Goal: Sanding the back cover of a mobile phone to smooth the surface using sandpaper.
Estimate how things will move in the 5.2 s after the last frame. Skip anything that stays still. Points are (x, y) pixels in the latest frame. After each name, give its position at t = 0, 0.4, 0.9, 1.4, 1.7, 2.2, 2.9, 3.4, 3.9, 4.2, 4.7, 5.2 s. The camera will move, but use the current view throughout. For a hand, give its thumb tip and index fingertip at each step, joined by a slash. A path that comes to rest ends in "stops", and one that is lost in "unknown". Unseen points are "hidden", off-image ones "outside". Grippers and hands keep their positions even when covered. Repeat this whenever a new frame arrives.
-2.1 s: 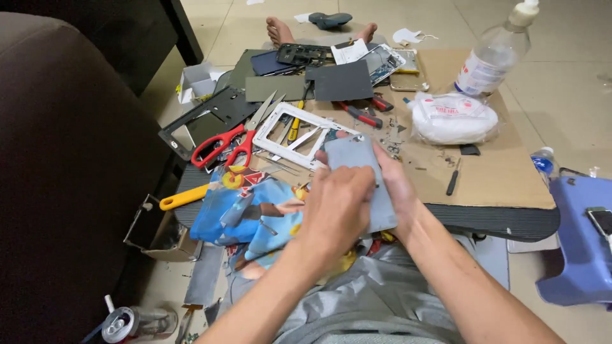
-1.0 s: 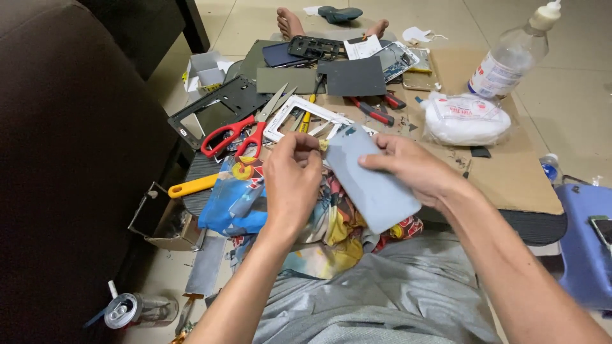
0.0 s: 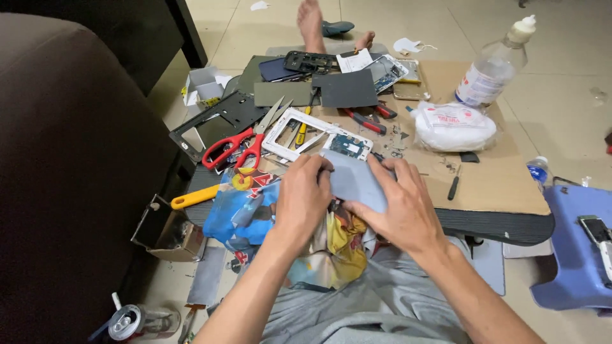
left hand: (325, 172)/(330, 170) (322, 157)/(333, 157) (340, 164)/(349, 166) (328, 160)/(336, 159) (343, 165)/(352, 167) (336, 163)/(345, 163) (331, 157)/(340, 158) (334, 163)/(344, 159) (333, 161)/(341, 158) (342, 168)/(351, 169) (338, 168)/(349, 164) (330, 163)/(341, 160)
right hand: (351, 204)/(369, 159) (341, 202)/(363, 165) (336, 200)/(361, 167) (338, 200)/(360, 166) (335, 201)/(359, 165) (338, 199)/(360, 167) (337, 199)/(359, 165) (338, 199)/(359, 166) (337, 199)/(359, 166) (340, 202)/(358, 166) (340, 202)/(358, 166) (336, 197)/(360, 166)

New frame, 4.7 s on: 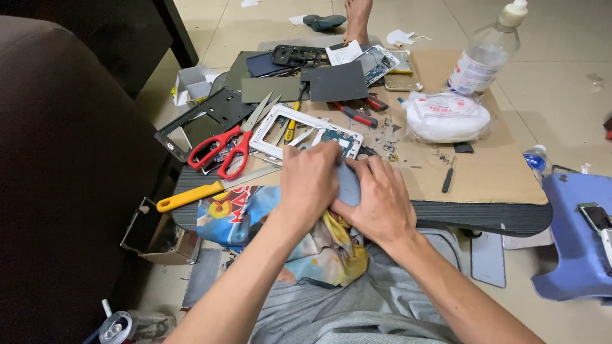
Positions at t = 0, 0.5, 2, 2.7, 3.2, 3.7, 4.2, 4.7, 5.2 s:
gray-blue phone back cover: (349, 186) (347, 186) (345, 182) (346, 183) (345, 183) (332, 172) (345, 152) (359, 168) (365, 157)
small yellowish sandpaper piece: hidden hidden hidden hidden hidden (286, 156) (296, 155) (305, 154) (315, 153)
left hand: (328, 166)/(338, 162) (319, 161)/(331, 157) (308, 149)/(307, 152) (330, 153)/(331, 158) (322, 152)/(317, 152) (281, 136)/(288, 130) (299, 137)/(301, 132) (324, 159)/(324, 151) (308, 156)/(310, 156)
right hand: (331, 200)/(348, 163) (327, 196)/(350, 163) (326, 198)/(350, 163) (323, 195)/(350, 163) (325, 196)/(348, 163) (333, 195)/(342, 149) (362, 148)/(364, 135) (379, 130)/(384, 135) (359, 141)/(367, 151)

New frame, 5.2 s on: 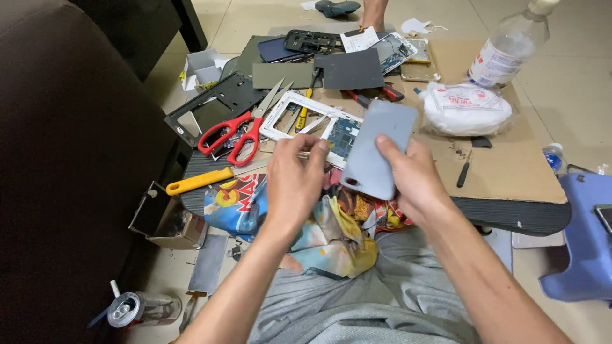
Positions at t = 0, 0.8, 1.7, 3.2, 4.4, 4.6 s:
gray-blue phone back cover: (379, 150) (368, 158) (367, 157) (363, 160) stops
small yellowish sandpaper piece: (328, 144) (352, 178) hidden hidden hidden hidden
left hand: (321, 147)/(322, 147) (344, 181)/(344, 181) (342, 166)/(338, 169) (341, 157)/(339, 161) (341, 142)/(336, 144) (337, 138)/(334, 138)
right hand: (374, 133)/(380, 144) (369, 147)/(393, 143) (367, 148)/(386, 146) (367, 149)/(380, 154) stops

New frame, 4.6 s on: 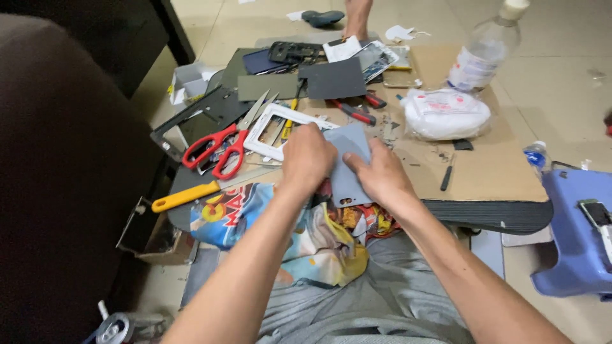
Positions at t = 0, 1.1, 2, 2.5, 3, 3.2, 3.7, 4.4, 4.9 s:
gray-blue phone back cover: (349, 165) (346, 166) (349, 165) (349, 168) (362, 152) (351, 154) (353, 162) stops
left hand: (322, 145)/(320, 146) (316, 133)/(317, 133) (322, 141)/(318, 140) (320, 134)/(315, 133) (300, 164)/(298, 165) (305, 173)/(304, 174) (293, 169)/(293, 162) (319, 179)/(325, 178) (319, 168)/(321, 170)
right hand: (350, 152)/(364, 156) (350, 153)/(362, 156) (354, 151)/(365, 154) (351, 156)/(364, 158) (367, 150)/(366, 124) (348, 153)/(353, 128) (334, 161)/(342, 143) (332, 160)/(340, 143) (337, 157)/(341, 144)

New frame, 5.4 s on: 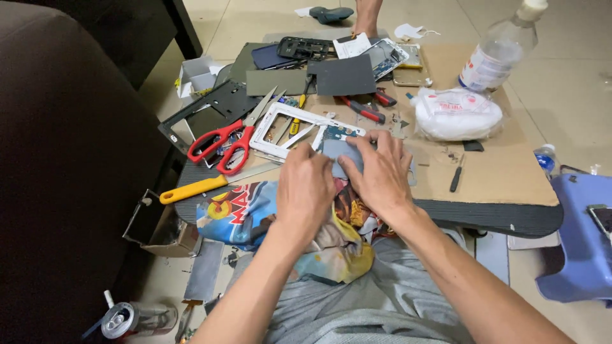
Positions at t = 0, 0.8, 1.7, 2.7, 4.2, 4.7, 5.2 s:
small yellowish sandpaper piece: hidden (327, 150) hidden (327, 154) (327, 155) (329, 163) (331, 162)
left hand: (326, 163)/(329, 166) (339, 163)/(328, 150) (338, 159)/(325, 151) (315, 151)/(313, 154) (314, 155)/(311, 157) (318, 163)/(312, 165) (317, 146)/(311, 149)

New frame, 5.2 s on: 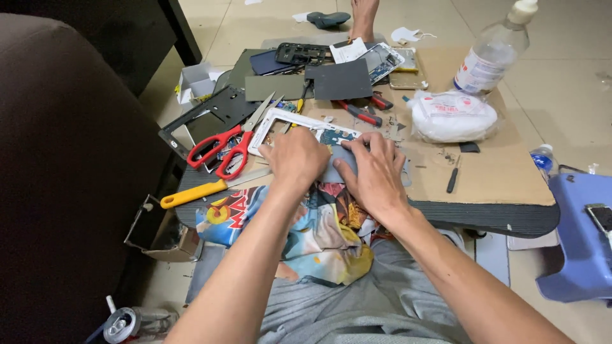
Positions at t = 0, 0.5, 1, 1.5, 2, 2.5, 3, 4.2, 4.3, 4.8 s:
small yellowish sandpaper piece: (329, 164) (330, 163) (338, 173) (326, 176) (327, 176) (326, 169) (333, 175) (327, 181) (327, 181) hidden
left hand: (316, 148)/(310, 151) (318, 161)/(313, 164) (331, 171)/(327, 175) (321, 172)/(314, 176) (324, 177)/(316, 183) (318, 170)/(316, 164) (308, 167)/(312, 160) (325, 176)/(324, 172) (324, 175)/(323, 173) (276, 153)/(276, 151)
right hand: (339, 157)/(344, 146) (347, 155)/(346, 144) (361, 163)/(366, 147) (361, 161)/(366, 149) (358, 162)/(365, 149) (359, 162)/(367, 147) (358, 163)/(371, 146) (355, 158)/(373, 147) (355, 160)/(372, 147) (365, 153)/(372, 135)

